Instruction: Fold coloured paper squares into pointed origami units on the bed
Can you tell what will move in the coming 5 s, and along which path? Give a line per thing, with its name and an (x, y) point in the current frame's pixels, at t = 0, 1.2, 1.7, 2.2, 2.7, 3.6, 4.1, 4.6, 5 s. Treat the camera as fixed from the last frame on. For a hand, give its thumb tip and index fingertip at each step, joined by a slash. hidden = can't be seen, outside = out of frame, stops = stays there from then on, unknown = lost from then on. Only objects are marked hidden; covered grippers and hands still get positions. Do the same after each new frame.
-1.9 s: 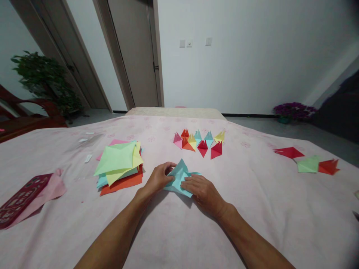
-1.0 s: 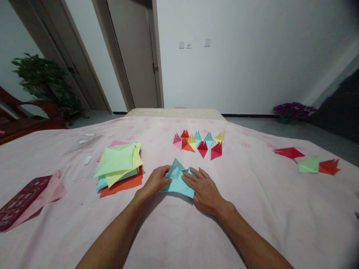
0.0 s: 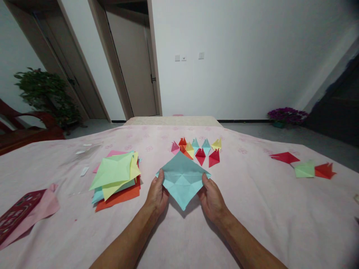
light blue paper square: (183, 179) (181, 193) (185, 199) (183, 183) (182, 185) (182, 185) (182, 188) (183, 184) (184, 188)
left hand: (164, 169)/(167, 169) (166, 183)/(172, 176) (170, 202)/(181, 192) (172, 189)/(171, 191) (175, 194)/(170, 190) (176, 196)/(177, 185) (178, 194)/(169, 169) (179, 190)/(176, 186) (172, 179)/(172, 179)
right hand: (203, 173)/(194, 173) (199, 191)/(187, 189) (202, 203)/(188, 196) (195, 185)/(192, 181) (199, 185)/(195, 179) (200, 193)/(190, 191) (202, 194)/(192, 191) (197, 189)/(192, 184) (206, 197)/(193, 194)

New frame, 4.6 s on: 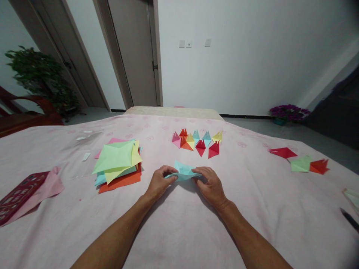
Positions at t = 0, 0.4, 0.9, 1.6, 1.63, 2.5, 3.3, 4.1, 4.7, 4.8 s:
light blue paper square: (183, 172) (184, 175) (178, 177) (176, 178) (176, 178) (176, 184) (187, 168) (187, 170) (189, 171) (189, 172)
left hand: (179, 177)/(177, 174) (173, 167)/(173, 167) (173, 168)/(172, 163) (170, 169)/(172, 170) (170, 170)/(173, 170) (171, 182)/(177, 179) (178, 170)/(174, 156) (187, 179)/(176, 158) (184, 178)/(183, 164) (183, 178)/(185, 167)
right hand: (196, 178)/(192, 173) (205, 184)/(193, 182) (196, 186)/(189, 183) (192, 184)/(188, 182) (192, 183)/(187, 182) (186, 187)/(177, 185) (198, 172)/(194, 168) (195, 172)/(191, 169) stops

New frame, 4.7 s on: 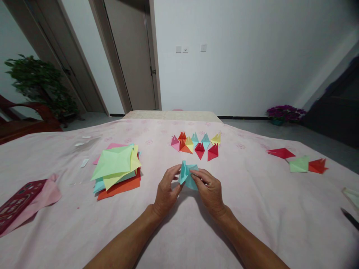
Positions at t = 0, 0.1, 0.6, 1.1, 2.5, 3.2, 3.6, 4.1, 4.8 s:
light blue paper square: (188, 175) (188, 176) (190, 177) (195, 181) (185, 186) (176, 181) (177, 177) (177, 176) (182, 170)
left hand: (183, 182)/(182, 167) (183, 182)/(184, 171) (181, 181)/(182, 181) (187, 185)/(186, 176) (183, 178)/(185, 171) (158, 168)/(163, 167) (173, 173)/(170, 168) (173, 178)/(174, 173) (179, 182)/(179, 174)
right hand: (193, 176)/(189, 173) (193, 176)/(189, 173) (195, 174)/(191, 172) (198, 167)/(196, 170) (195, 174)/(191, 172) (192, 197)/(182, 198) (182, 193)/(176, 193) (188, 188)/(182, 187) (190, 176)/(189, 174)

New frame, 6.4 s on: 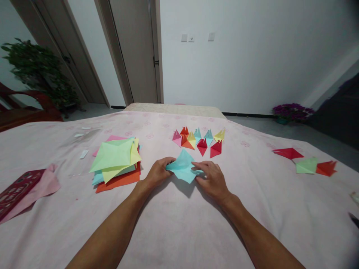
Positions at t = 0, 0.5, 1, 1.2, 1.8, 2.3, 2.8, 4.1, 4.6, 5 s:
light blue paper square: (183, 167) (181, 173) (181, 172) (181, 171) (180, 173) (182, 174) (182, 169) (190, 169) (192, 171) (193, 168)
left hand: (175, 172)/(179, 165) (179, 171)/(180, 170) (180, 168)/(174, 175) (179, 167)/(172, 176) (175, 180)/(177, 154) (167, 201)/(181, 179) (173, 185)/(175, 174) (182, 175)/(182, 175) (183, 177)/(184, 178) (179, 168)/(180, 164)
right hand: (199, 175)/(193, 165) (195, 184)/(183, 176) (194, 186)/(181, 181) (190, 182)/(183, 179) (196, 186)/(185, 182) (198, 186)/(185, 181) (190, 178)/(188, 180) (199, 165)/(196, 167) (197, 172)/(196, 172) (199, 167)/(200, 168)

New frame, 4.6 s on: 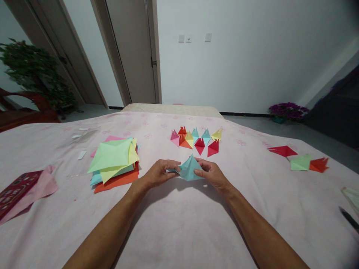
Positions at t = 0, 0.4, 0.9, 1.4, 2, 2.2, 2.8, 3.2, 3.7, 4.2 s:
light blue paper square: (189, 169) (190, 166) (191, 161) (191, 162) (189, 168) stops
left hand: (180, 175)/(181, 176) (176, 167)/(177, 163) (172, 156)/(168, 151) (182, 163)/(168, 147) (181, 167)/(177, 153) (184, 170)/(180, 153) (181, 169)/(180, 160) (181, 171)/(180, 160) stops
right hand: (194, 170)/(193, 170) (196, 165)/(197, 167) (199, 161)/(199, 162) (199, 164)/(199, 166) (195, 169)/(194, 173) (195, 170)/(194, 172) (191, 169)/(188, 169) (196, 165)/(190, 162) (192, 167)/(189, 166) (191, 169)/(186, 168)

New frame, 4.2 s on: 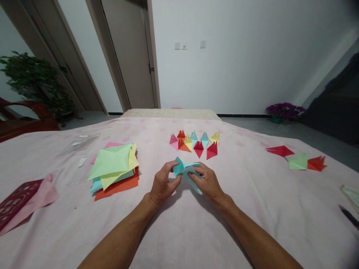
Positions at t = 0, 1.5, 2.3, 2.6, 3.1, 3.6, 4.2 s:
light blue paper square: (187, 171) (189, 169) (189, 172) (191, 172) (180, 161) (186, 164) (186, 167)
left hand: (178, 174)/(179, 164) (180, 176)/(180, 163) (184, 172)/(183, 169) (185, 173)/(183, 173) (177, 165)/(175, 168) (183, 169)/(182, 169) (187, 176)/(186, 174)
right hand: (189, 172)/(185, 172) (194, 168)/(196, 179) (192, 168)/(195, 178) (196, 163)/(192, 173) (195, 175)/(190, 162) (191, 171)/(190, 169) (193, 171)/(191, 158)

